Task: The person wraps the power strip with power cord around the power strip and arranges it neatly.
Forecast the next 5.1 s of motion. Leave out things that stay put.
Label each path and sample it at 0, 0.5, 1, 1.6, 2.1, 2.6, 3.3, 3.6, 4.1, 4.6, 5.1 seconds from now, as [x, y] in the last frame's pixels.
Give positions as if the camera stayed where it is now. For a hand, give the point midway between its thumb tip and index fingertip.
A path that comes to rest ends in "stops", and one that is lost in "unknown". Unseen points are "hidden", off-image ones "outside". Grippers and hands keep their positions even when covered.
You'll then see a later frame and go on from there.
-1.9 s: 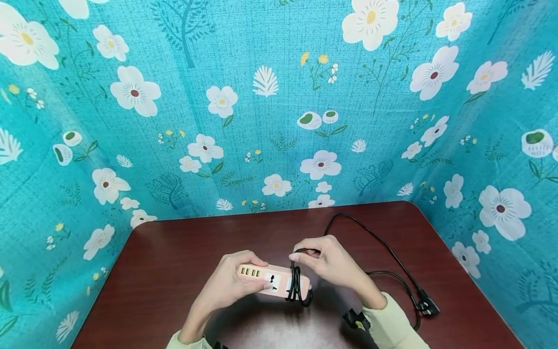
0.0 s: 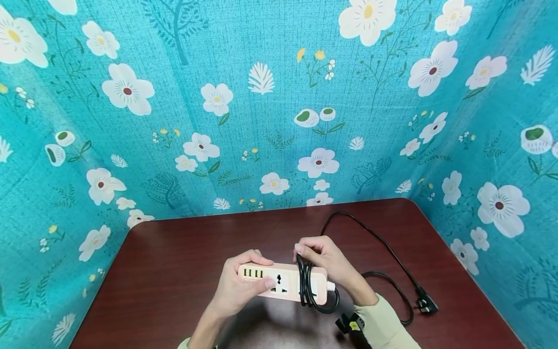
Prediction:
pink power strip with black cord: [283, 282] [279, 270] [273, 257] [268, 244] [270, 241] [266, 241] [270, 243] [271, 244] [263, 240] [257, 236] [266, 244]
left hand: [279, 273] [272, 264] [267, 252] [262, 242] [265, 240] [261, 239] [267, 244] [268, 246] [260, 243] [254, 239] [264, 245]
right hand: [301, 255] [300, 258] [300, 260] [294, 264] [291, 267] [286, 264] [290, 267] [292, 268] [300, 272] [310, 277] [309, 271]

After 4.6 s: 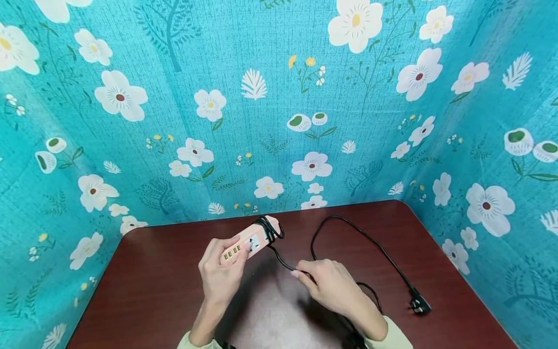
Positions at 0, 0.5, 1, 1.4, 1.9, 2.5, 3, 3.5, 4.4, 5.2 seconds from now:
pink power strip with black cord: [251, 240] [260, 248] [264, 256] [268, 268] [270, 276] [271, 291] [274, 290] [280, 282] [277, 261] [275, 250]
left hand: [248, 243] [258, 249] [264, 260] [270, 269] [272, 280] [271, 289] [272, 287] [275, 276] [269, 259] [265, 245]
right hand: [305, 280] [304, 274] [300, 259] [302, 257] [302, 259] [301, 267] [301, 263] [301, 254] [305, 261] [290, 269]

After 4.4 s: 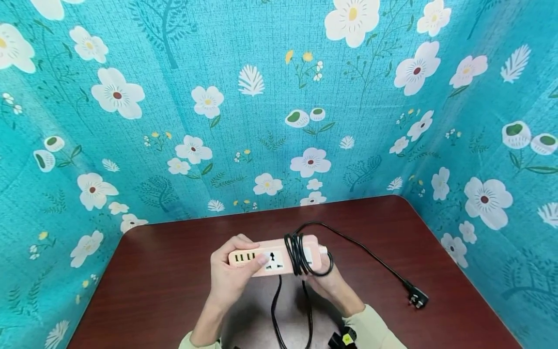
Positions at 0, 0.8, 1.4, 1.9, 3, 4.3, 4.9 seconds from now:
pink power strip with black cord: [276, 257] [274, 246] [272, 241] [268, 240] [239, 226] [251, 236] [265, 253]
left hand: [268, 254] [264, 241] [265, 237] [262, 236] [235, 231] [250, 238] [265, 252]
right hand: [304, 256] [290, 264] [284, 257] [291, 259] [293, 268] [299, 249] [303, 239]

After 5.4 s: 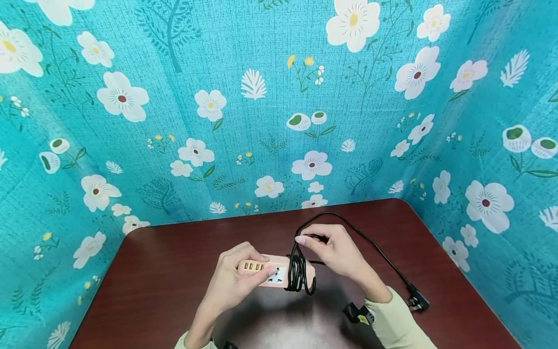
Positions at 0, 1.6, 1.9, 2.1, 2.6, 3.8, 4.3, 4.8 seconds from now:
pink power strip with black cord: [276, 272] [279, 275] [277, 263] [276, 255] [271, 240] [255, 233] stops
left hand: [274, 269] [270, 268] [266, 255] [265, 249] [260, 237] [245, 231] stops
right hand: [302, 241] [291, 262] [299, 258] [300, 258] [290, 258] [287, 271] stops

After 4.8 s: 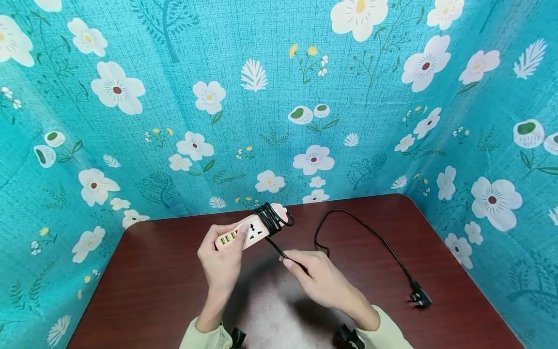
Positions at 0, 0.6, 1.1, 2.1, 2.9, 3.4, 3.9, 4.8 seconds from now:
pink power strip with black cord: [253, 229] [262, 238] [268, 250] [273, 283] [281, 307] [287, 308] [286, 299] [276, 256]
left hand: [246, 226] [256, 235] [266, 243] [276, 275] [276, 294] [281, 293] [276, 282] [265, 246]
right hand: [287, 265] [295, 268] [297, 272] [298, 287] [307, 295] [311, 293] [314, 275] [302, 264]

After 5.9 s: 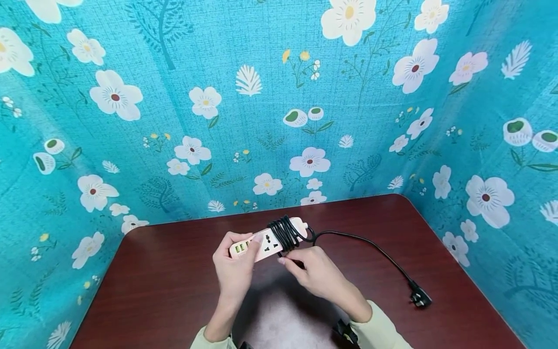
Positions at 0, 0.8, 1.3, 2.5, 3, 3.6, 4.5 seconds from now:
pink power strip with black cord: [269, 241] [264, 238] [263, 238] [250, 233] [245, 234] [254, 240] [265, 262]
left hand: [261, 237] [255, 237] [254, 237] [243, 234] [238, 235] [249, 240] [267, 258]
right hand: [292, 268] [293, 263] [294, 264] [291, 267] [297, 262] [293, 257] [291, 252]

